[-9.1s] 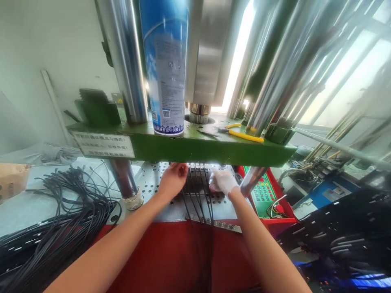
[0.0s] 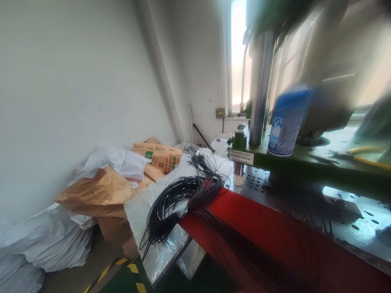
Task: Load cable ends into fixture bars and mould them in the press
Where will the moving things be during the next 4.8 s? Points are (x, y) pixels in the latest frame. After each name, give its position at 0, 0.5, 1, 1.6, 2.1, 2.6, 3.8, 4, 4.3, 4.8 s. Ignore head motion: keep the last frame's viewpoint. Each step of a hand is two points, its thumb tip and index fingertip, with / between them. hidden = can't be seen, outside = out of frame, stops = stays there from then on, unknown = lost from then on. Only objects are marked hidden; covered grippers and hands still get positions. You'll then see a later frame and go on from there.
metal fixture bar with pins: hidden hidden (377, 248) (377, 248) (377, 248) (377, 248) (324, 236) (315, 253) (320, 251) (354, 265)
bunch of black cables with orange tips: (315, 218) (315, 218) (315, 218) (315, 218) (315, 218) (311, 232) (263, 207) (259, 204) (272, 208) (272, 208)

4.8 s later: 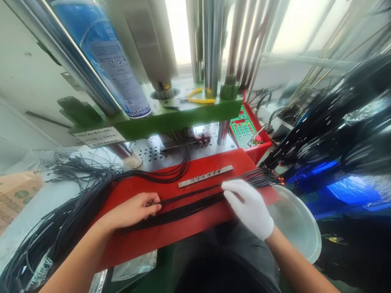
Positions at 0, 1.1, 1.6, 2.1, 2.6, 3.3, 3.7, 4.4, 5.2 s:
bunch of black cables with orange tips: (183, 196) (192, 196) (187, 193) (182, 196) (186, 194) (245, 195) (244, 207) (224, 204) (205, 195)
left hand: (164, 207)/(157, 212) (177, 205)/(173, 207) (175, 199)/(176, 197) (180, 199)/(178, 198) (184, 195)/(183, 207) (242, 221)/(240, 226) unknown
right hand: (227, 193)/(222, 189) (198, 230)/(191, 232) (192, 204)/(187, 206) (186, 190)/(185, 206) (192, 183)/(177, 181) (261, 159)/(247, 164) (256, 173)/(237, 180) (230, 190)/(217, 170) (216, 177)/(207, 171)

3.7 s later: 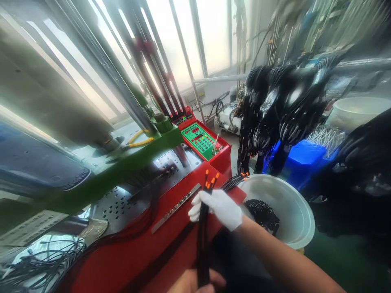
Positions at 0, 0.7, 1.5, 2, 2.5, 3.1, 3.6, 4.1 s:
metal fixture bar with pins: (177, 208) (177, 208) (177, 208) (180, 208) (183, 195) (174, 198) (170, 196) (170, 197)
bunch of black cables with orange tips: (203, 232) (184, 238) (171, 235) (152, 259) (161, 258) (167, 259) (168, 258) (174, 252)
right hand: (204, 192)/(195, 204) (180, 223)/(173, 204) (175, 211)/(169, 207) (191, 203)/(192, 202) (187, 203)/(190, 215) (175, 207)/(169, 196) (173, 208)/(168, 193) (176, 212)/(170, 193)

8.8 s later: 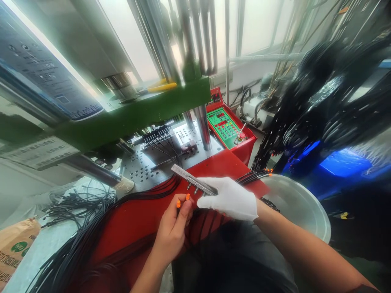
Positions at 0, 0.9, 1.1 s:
left hand: (190, 203)/(192, 206) (196, 202)/(199, 210) (198, 200)/(200, 210)
right hand: (200, 204)/(192, 191) (201, 200)/(196, 178) (203, 200)/(198, 177)

